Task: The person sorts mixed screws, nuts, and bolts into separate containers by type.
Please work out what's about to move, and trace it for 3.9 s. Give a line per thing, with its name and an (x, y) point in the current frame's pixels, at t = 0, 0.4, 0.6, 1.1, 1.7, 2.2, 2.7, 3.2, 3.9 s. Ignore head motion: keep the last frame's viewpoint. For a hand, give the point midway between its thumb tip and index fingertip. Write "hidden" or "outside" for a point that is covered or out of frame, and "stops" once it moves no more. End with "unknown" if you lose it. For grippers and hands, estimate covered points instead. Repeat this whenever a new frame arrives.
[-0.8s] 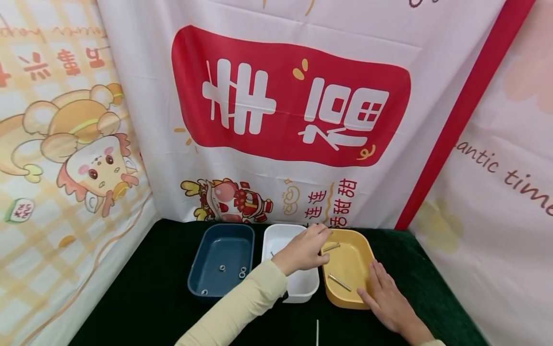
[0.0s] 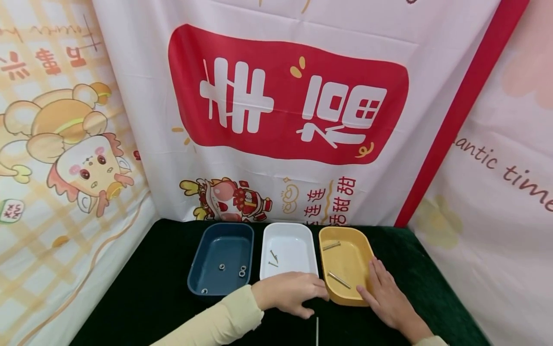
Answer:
long silver bolt: (317, 334) (317, 334) (317, 334) (317, 335) (313, 338) (310, 340) (323, 315) (333, 287) (345, 267)
left hand: (318, 306) (316, 328) (315, 331) (312, 330) (300, 342) (300, 340) (306, 312) (319, 285) (329, 268)

